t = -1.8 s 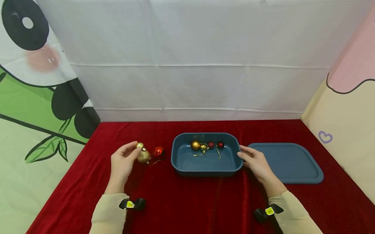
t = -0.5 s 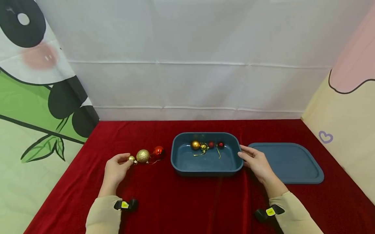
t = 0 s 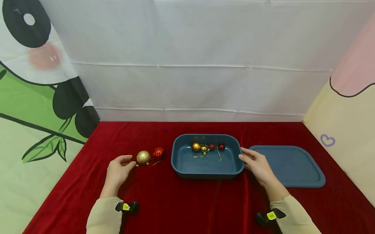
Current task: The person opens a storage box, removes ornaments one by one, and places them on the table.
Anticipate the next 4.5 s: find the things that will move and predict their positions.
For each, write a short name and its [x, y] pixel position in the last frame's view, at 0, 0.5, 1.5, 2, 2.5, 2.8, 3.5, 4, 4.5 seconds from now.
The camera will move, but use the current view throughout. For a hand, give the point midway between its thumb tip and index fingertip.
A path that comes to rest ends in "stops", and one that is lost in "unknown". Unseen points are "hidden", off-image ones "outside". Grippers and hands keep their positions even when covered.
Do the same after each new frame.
left hand: [129, 159] [130, 149] [172, 143] [181, 141] [192, 141] [194, 141] [196, 148] [197, 148] [194, 145]

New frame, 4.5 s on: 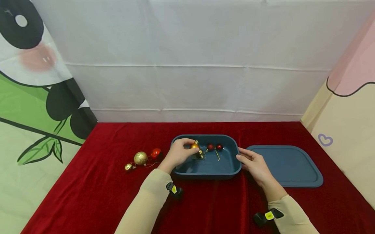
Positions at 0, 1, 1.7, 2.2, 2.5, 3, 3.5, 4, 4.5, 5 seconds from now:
matte orange-gold ornament: [195, 147] [175, 146] [158, 144] [142, 143] [133, 145] [129, 151] [129, 154] [130, 156] [130, 155] hidden
left hand: [192, 145] [172, 144] [155, 142] [139, 141] [130, 143] [125, 148] [125, 151] [126, 151] [126, 150] [124, 145]

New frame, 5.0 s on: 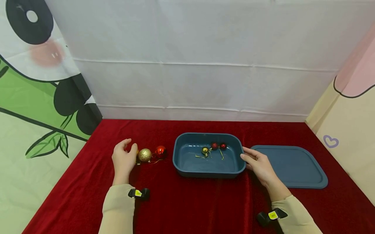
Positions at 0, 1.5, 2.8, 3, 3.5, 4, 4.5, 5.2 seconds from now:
left hand: [128, 141] [151, 137] [173, 143] [176, 144] [185, 142] [193, 143] [200, 144] [207, 150]

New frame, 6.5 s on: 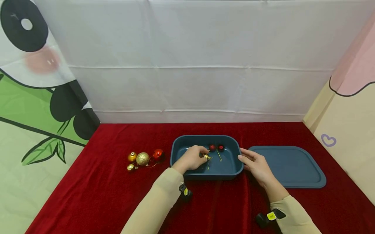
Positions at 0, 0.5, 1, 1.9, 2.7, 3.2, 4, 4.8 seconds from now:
small shiny gold ornament with string: [206, 157] [205, 155] [201, 153] [192, 148] [175, 140] [162, 138] [146, 141] [146, 144]
left hand: [203, 155] [202, 154] [197, 152] [188, 147] [171, 139] [157, 136] [142, 140] [142, 143]

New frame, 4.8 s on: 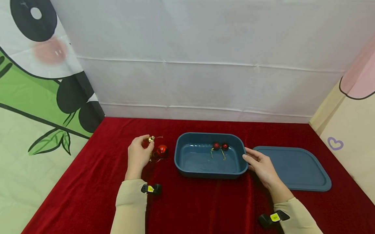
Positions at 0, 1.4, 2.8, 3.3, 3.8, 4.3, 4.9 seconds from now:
small shiny gold ornament with string: [151, 140] [154, 148] [157, 145] stops
left hand: [146, 138] [150, 146] [158, 137] [177, 139] [189, 142] [198, 145] [207, 146]

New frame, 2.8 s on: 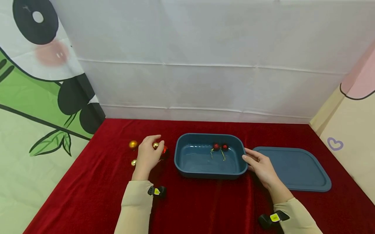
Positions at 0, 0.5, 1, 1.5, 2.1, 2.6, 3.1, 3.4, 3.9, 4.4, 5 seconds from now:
small matte red ornament: [216, 146] [216, 146] [216, 146] [216, 146] [216, 146] [216, 146] [216, 146] [217, 148] [218, 152] [218, 157] [219, 157]
left hand: [158, 138] [176, 140] [189, 143] [198, 145] [207, 147] [215, 146] [218, 145] [218, 148] [213, 155] stops

